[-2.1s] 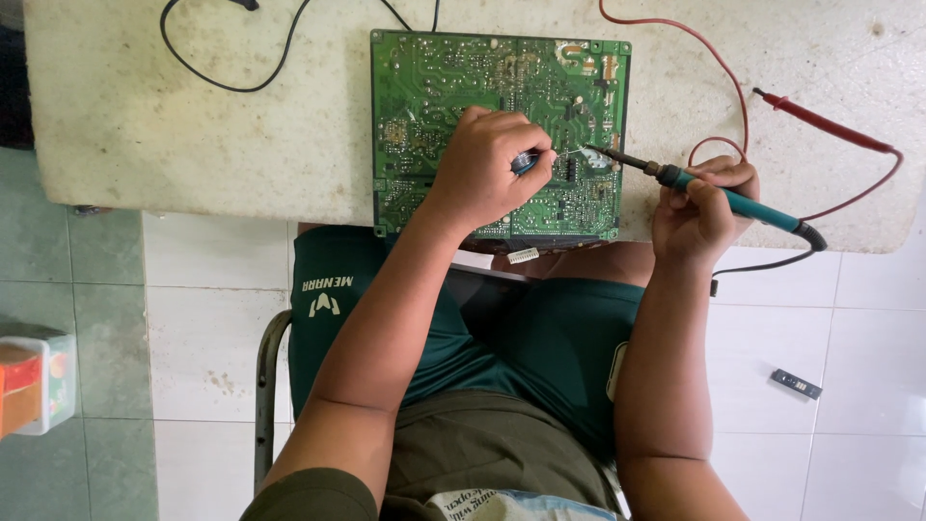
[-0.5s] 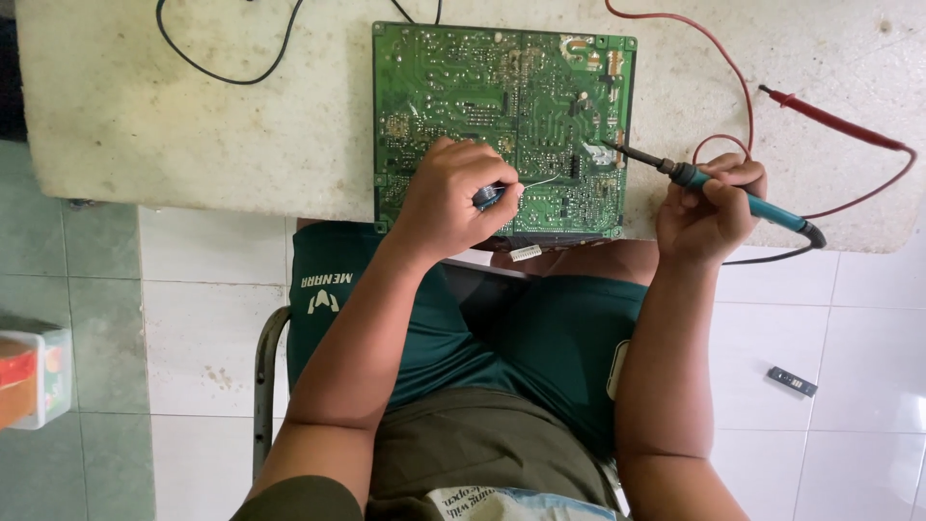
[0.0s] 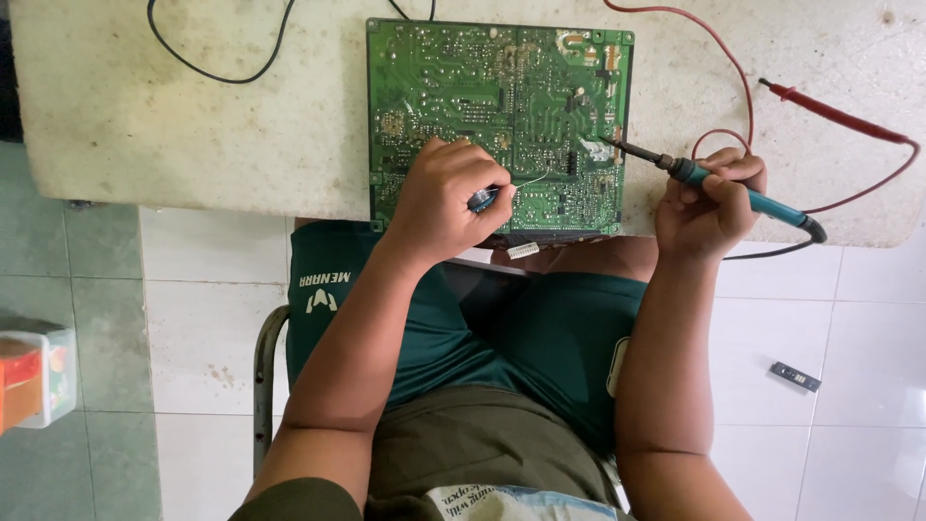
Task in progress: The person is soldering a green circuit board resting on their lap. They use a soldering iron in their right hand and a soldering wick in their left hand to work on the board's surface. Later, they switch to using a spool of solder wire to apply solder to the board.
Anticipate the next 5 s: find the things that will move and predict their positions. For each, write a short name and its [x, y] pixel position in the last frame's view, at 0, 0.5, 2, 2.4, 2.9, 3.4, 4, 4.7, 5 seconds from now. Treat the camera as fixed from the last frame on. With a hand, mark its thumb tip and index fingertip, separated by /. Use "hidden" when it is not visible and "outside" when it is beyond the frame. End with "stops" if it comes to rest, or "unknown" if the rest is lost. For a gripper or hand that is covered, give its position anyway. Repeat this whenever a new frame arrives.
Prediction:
teal soldering iron: [715, 184] [713, 182] [679, 194] [678, 194] [678, 195] [677, 195] [678, 195] [685, 191] [684, 191]
small blue spool of solder wire: [482, 198] [480, 192] [479, 188] [480, 189] [480, 189] [480, 189] [479, 191] [456, 217] [463, 217]
left hand: [511, 181]/[500, 199] [508, 178]/[500, 193] [507, 174]/[503, 190] [508, 174]/[503, 190] [507, 174]/[503, 190] [509, 174]/[504, 187] [509, 173]/[504, 190] [488, 202]/[486, 216] [493, 203]/[490, 216]
right hand: [710, 181]/[720, 185] [709, 182]/[720, 184] [657, 190]/[677, 192] [658, 191]/[678, 192] [656, 192]/[677, 193] [655, 191]/[676, 194] [654, 192]/[675, 194] [673, 188]/[690, 187] [672, 190]/[690, 187]

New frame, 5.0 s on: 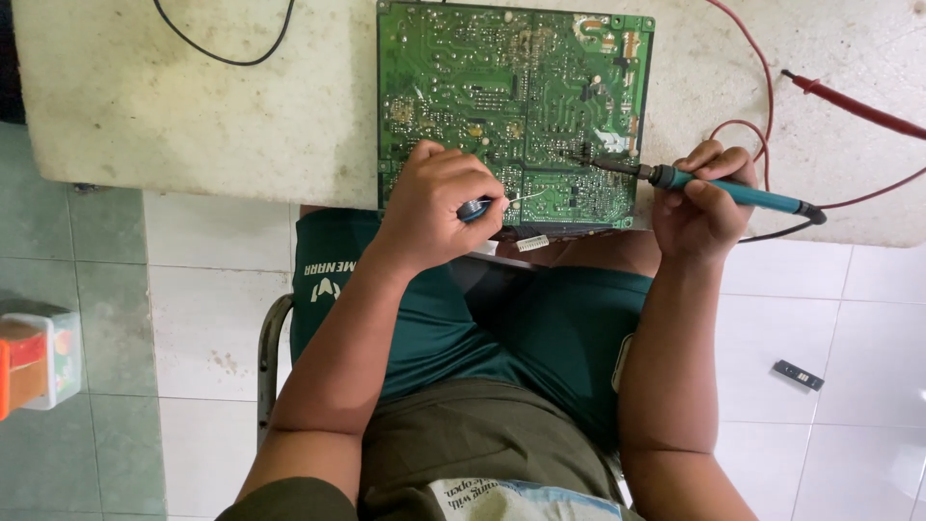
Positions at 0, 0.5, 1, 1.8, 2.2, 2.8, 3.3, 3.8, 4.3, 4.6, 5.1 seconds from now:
teal soldering iron: [699, 185] [697, 191] [681, 196] stops
right hand: [687, 184]/[705, 181] [684, 188]/[703, 188] [660, 195]/[681, 195] [655, 195]/[676, 196] stops

